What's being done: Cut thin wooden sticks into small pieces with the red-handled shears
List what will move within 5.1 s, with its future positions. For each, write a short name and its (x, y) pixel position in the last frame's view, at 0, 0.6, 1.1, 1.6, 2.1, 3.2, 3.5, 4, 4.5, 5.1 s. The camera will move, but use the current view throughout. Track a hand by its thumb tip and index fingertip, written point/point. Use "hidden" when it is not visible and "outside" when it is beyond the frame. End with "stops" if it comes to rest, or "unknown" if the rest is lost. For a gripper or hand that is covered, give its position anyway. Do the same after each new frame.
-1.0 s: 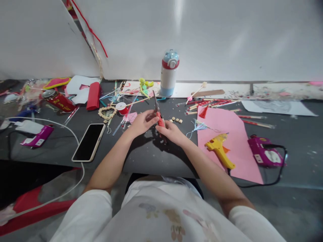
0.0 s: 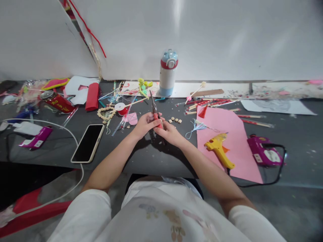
red-handled shears: (155, 116) (153, 118) (152, 120) (152, 121) (152, 121) (151, 121) (152, 121) (155, 117) (159, 115) (157, 114)
left hand: (162, 121)/(162, 116) (138, 107)/(140, 104) (138, 107)/(140, 105) (137, 107)/(139, 106) (137, 108)/(140, 106) (139, 108)/(141, 107) (138, 108)/(140, 107) (145, 109)/(143, 106) (162, 122)/(163, 116) (159, 119)/(159, 112)
right hand: (154, 128)/(159, 130) (153, 131)/(161, 130) (152, 134)/(160, 132) (152, 136)/(160, 133) (152, 135)/(161, 133) (151, 136)/(161, 134) (151, 135)/(161, 134) (153, 130)/(161, 130) (157, 127)/(160, 126) (155, 127)/(161, 127)

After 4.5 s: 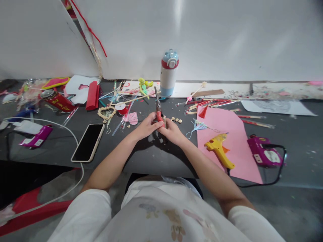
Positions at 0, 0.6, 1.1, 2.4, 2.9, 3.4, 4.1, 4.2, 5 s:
left hand: (163, 122)/(163, 116) (160, 118)/(159, 112) (158, 116)/(157, 110) (159, 119)/(161, 113) (164, 126)/(166, 121) (165, 126)/(165, 120) (164, 125)/(163, 122) (164, 125)/(164, 122) (163, 124)/(165, 120)
right hand: (157, 126)/(160, 126) (156, 127)/(161, 127) (155, 128)/(162, 127) (155, 128)/(161, 127) (156, 130)/(158, 125) (155, 129)/(158, 126) (155, 130)/(154, 124) (155, 129)/(154, 125) (155, 131)/(153, 122)

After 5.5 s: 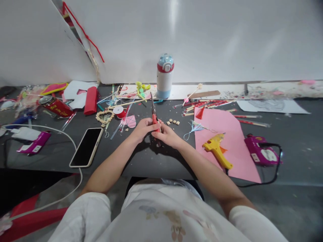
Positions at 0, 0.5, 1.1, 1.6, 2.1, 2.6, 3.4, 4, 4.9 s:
red-handled shears: (154, 118) (154, 120) (149, 125) (148, 126) (155, 119) (155, 118) (155, 118) (150, 124) (149, 125)
thin wooden stick: (137, 101) (138, 105) (136, 108) (136, 109) (138, 103) (138, 101) (139, 105) (137, 108) (137, 109)
left hand: (160, 126)/(161, 126) (143, 112)/(143, 108) (136, 110)/(138, 109) (135, 111)/(138, 110) (150, 115)/(149, 115) (160, 126)/(161, 123) (144, 112)/(143, 109) (136, 111)/(137, 109) (137, 111)/(138, 112)
right hand: (152, 133)/(152, 128) (154, 134)/(161, 131) (153, 143)/(159, 135) (151, 144)/(158, 137) (152, 132)/(155, 132) (152, 133)/(154, 133) (154, 133)/(159, 130) (153, 141)/(160, 135) (152, 142)/(160, 136)

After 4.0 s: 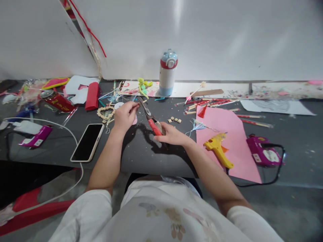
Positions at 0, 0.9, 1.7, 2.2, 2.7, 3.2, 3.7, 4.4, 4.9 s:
red-handled shears: (151, 121) (151, 122) (156, 114) (156, 114) (156, 116) (152, 120) (151, 121) (157, 115) (155, 115)
left hand: (138, 107)/(138, 106) (138, 108)/(140, 109) (163, 122)/(164, 117) (162, 123)/(163, 120) (146, 109)/(147, 108) (140, 108)/(142, 105) (139, 108)/(141, 108) (154, 114)/(153, 111) (162, 123)/(162, 117)
right hand: (154, 138)/(161, 132) (153, 139)/(161, 133) (154, 130)/(155, 127) (154, 130)/(155, 129) (155, 130)/(160, 129) (153, 137)/(158, 132) (152, 140)/(160, 133) (155, 129)/(159, 129) (153, 129)/(156, 130)

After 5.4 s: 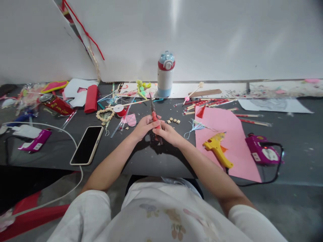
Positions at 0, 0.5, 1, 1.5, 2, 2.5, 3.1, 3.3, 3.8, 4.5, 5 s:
red-handled shears: (154, 116) (153, 118) (149, 122) (149, 123) (149, 122) (158, 115) (157, 116) (156, 115) (156, 115) (156, 115) (153, 118)
left hand: (160, 122)/(161, 118) (140, 111)/(141, 105) (136, 110)/(138, 107) (135, 110)/(138, 109) (136, 110)/(138, 109) (159, 119)/(161, 119) (162, 121)/(163, 120) (161, 121)/(163, 119) (160, 121)/(163, 118) (161, 122)/(163, 117) (141, 110)/(140, 105)
right hand: (153, 130)/(155, 131) (153, 134)/(160, 129) (151, 140)/(159, 132) (151, 141)/(158, 132) (150, 140)/(159, 134) (155, 126)/(156, 130) (154, 127)/(154, 128) (153, 127)/(154, 129) (152, 127)/(154, 131) (153, 128)/(156, 131) (153, 133)/(160, 130)

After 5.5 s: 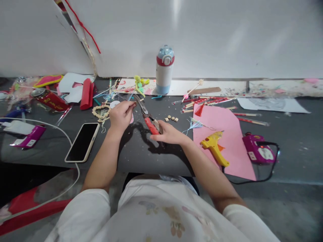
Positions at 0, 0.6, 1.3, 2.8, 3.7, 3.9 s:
red-handled shears: (148, 120) (147, 120) (154, 112) (153, 113) (148, 119) (148, 119)
thin wooden stick: (135, 103) (135, 104) (137, 95) (134, 97) (134, 102) (134, 103)
left hand: (134, 106)/(135, 104) (134, 107)/(135, 106) (157, 119)/(159, 117) (151, 114)/(150, 107) (133, 106)/(134, 103) (133, 106)/(134, 104)
right hand: (150, 137)/(158, 131) (149, 137)/(158, 132) (151, 125)/(153, 126) (151, 127)/(156, 126) (149, 138)/(157, 131) (149, 139)/(157, 132)

